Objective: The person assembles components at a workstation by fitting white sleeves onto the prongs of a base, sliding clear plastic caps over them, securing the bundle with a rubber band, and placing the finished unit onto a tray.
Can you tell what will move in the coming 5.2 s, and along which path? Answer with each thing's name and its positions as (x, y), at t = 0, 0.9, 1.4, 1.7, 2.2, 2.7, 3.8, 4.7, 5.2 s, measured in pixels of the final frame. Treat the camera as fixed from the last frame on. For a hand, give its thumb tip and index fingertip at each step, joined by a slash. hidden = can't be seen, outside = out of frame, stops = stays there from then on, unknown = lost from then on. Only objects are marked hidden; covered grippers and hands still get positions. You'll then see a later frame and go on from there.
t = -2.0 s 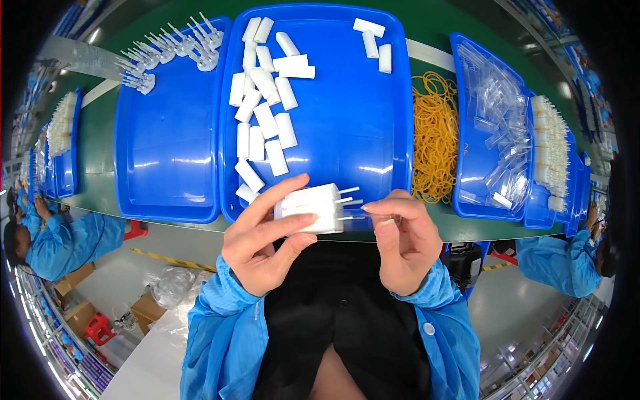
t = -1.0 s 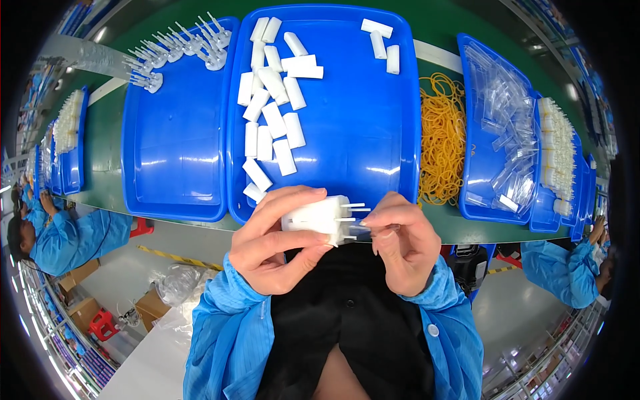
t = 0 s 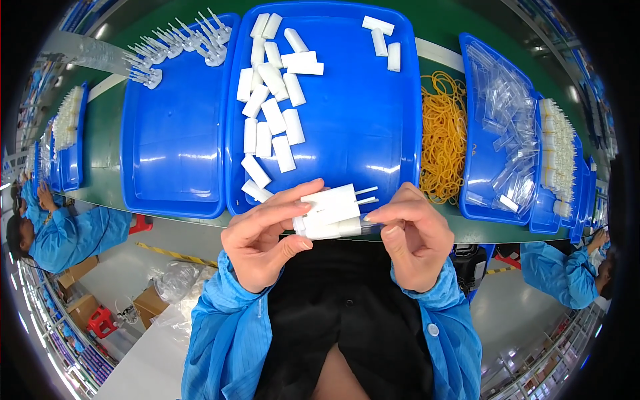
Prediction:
pronged base with white sleeves: (328, 212) (334, 211) (340, 219) (339, 227) (344, 229) (318, 214) (338, 212) (316, 205) (310, 205)
clear plastic cap: (360, 226) (377, 218) (365, 231) (358, 243) (355, 242) (326, 233) hidden hidden hidden
clear plastic cap: hidden hidden hidden hidden hidden hidden (436, 215) (367, 218) (355, 223)
left hand: (314, 243)/(308, 204) (317, 237)/(318, 204) (322, 247)/(325, 211) (322, 252)/(323, 210) (327, 254)/(331, 214) (289, 240)/(291, 189) (314, 240)/(314, 206) (318, 238)/(315, 214) (323, 235)/(318, 219)
right hand: (380, 226)/(377, 214) (386, 221)/(386, 204) (372, 242)/(384, 213) (368, 262)/(379, 231) (367, 259)/(378, 230) (496, 160)/(508, 162) (467, 208)/(456, 203) (381, 218)/(384, 202) (375, 223)/(371, 207)

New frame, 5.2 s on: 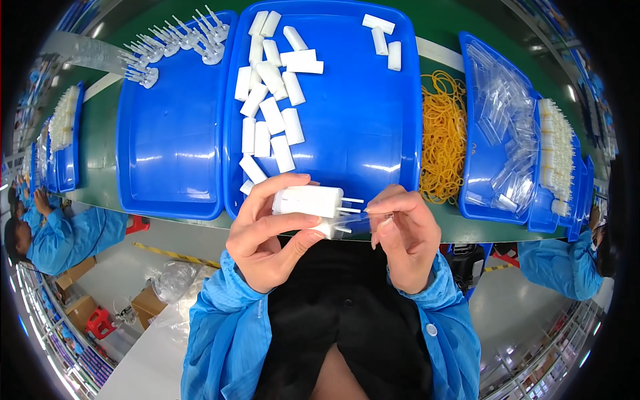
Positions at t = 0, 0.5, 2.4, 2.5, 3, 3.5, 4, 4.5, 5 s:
pronged base with white sleeves: (310, 206) (304, 202) (344, 214) (344, 214) (345, 223) (348, 225) (330, 210) (334, 214) (342, 220)
clear plastic cap: (357, 224) (348, 217) (371, 227) (370, 227) (361, 237) (358, 239) hidden hidden hidden
left hand: (323, 237)/(319, 221) (323, 228)/(317, 217) (323, 239)/(324, 205) (322, 238)/(323, 205) (323, 246)/(321, 220) (328, 251)/(328, 222) (306, 235)/(300, 182) (303, 227)/(301, 190) (318, 248)/(309, 216)
right hand: (377, 225)/(373, 208) (372, 230)/(372, 211) (380, 230)/(385, 211) (381, 228)/(387, 208) (378, 247)/(382, 223) (371, 247)/(383, 229) (457, 181)/(466, 173) (496, 146)/(504, 144) (465, 204)/(451, 193)

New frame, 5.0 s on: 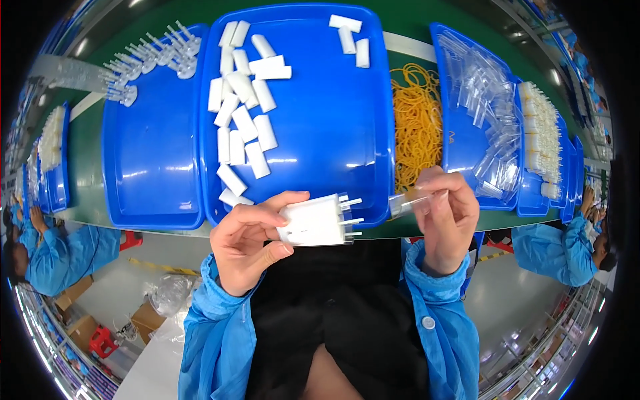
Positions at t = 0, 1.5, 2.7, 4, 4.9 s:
pronged base with white sleeves: (314, 221) (284, 216) (301, 220) (308, 213) (320, 223)
clear plastic cap: (410, 202) (320, 228) (337, 227) (356, 218) (334, 234)
left hand: (293, 251)/(280, 220) (298, 243)/(296, 231) (288, 250)/(284, 210) (290, 251)/(288, 210) (307, 255)/(301, 207)
right hand: (439, 195)/(424, 185) (333, 236)/(339, 220) (352, 224)/(351, 213) (364, 224)/(365, 204) (344, 249)/(351, 219)

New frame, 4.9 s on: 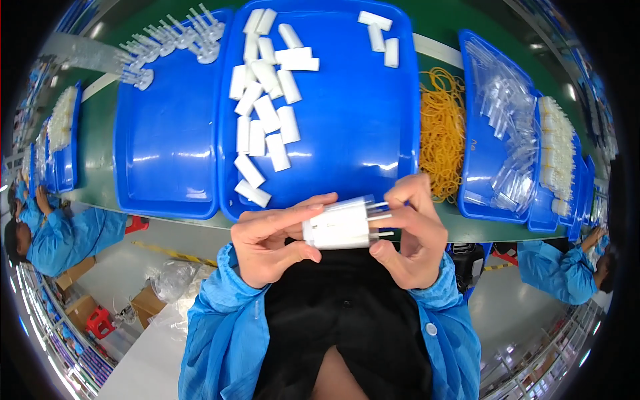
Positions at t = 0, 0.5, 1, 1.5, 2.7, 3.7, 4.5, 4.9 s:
pronged base with white sleeves: (339, 224) (312, 213) (323, 219) (321, 216) (322, 205) (309, 207) (302, 208) (308, 206)
clear plastic cap: hidden hidden (505, 144) (435, 191) (392, 205) (360, 219) (338, 227) (346, 220)
left hand: (323, 256)/(320, 206) (279, 238)/(280, 188) (290, 237)/(292, 213) (297, 242)/(295, 224) (307, 237)/(302, 210) (309, 233)/(307, 213) (318, 237)/(313, 226) (317, 230)/(319, 217)
right hand: (361, 251)/(371, 222) (500, 134)/(508, 139) (498, 149)/(508, 155) (444, 218)/(443, 194) (420, 200)/(411, 187) (376, 218)/(377, 201) (362, 234)/(362, 220) (363, 221)/(367, 208)

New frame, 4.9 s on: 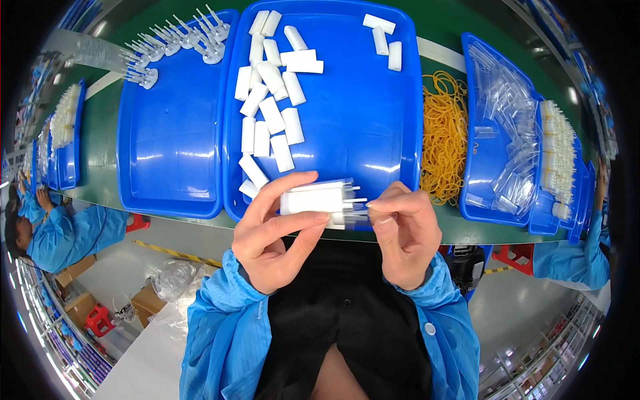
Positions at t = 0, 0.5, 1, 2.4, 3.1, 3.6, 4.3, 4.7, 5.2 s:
pronged base with white sleeves: (315, 204) (330, 212) (335, 217) (351, 269) (322, 239) (334, 237) (325, 284) (326, 286) (312, 268)
clear plastic cap: (352, 219) (362, 224) (377, 227) hidden hidden hidden hidden hidden hidden
yellow rubber band: hidden hidden hidden hidden (457, 149) (471, 137) (490, 151) (493, 146) (500, 146)
left hand: (323, 228)/(326, 215) (319, 243)/(314, 203) (316, 243)/(313, 204) (348, 301)/(360, 265) (354, 267)/(344, 244) (361, 278)/(350, 234) (353, 280)/(345, 259) (355, 293)/(347, 263) (348, 287)/(340, 267)
right hand: (369, 221)/(374, 208) (378, 220)/(382, 205) (385, 226)/(388, 208) (352, 300)/(355, 245) (465, 156)/(471, 155) (478, 149)/(480, 147) (510, 151)/(502, 151) (516, 151)/(510, 145) (493, 147)/(497, 146)

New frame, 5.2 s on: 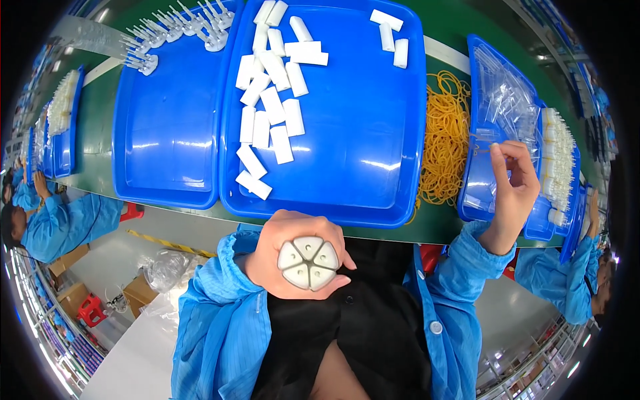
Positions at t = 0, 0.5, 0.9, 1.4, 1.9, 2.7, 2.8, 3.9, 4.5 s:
pronged base with white sleeves: (308, 263) (313, 224) (332, 230) (264, 208) (310, 208) (365, 237) (365, 240) (341, 234) (342, 243)
yellow rubber band: (500, 148) (493, 166) (415, 205) (328, 214) (343, 219) (359, 239) (362, 242) (341, 241) (342, 251)
left hand: (344, 284)/(337, 263) (335, 274)/(337, 241) (352, 266)/(352, 244) (311, 248)/(303, 212) (347, 235)/(335, 203) (365, 245)/(360, 218) (364, 247)/(361, 217) (347, 271)/(337, 183) (351, 279)/(347, 208)
right hand: (493, 149)/(497, 147) (504, 165)/(495, 170) (388, 238)/(393, 175) (368, 250)/(376, 215) (362, 206)/(374, 163) (352, 257)/(357, 205) (352, 255)/(354, 210) (354, 256)/(369, 199) (348, 266)/(364, 214)

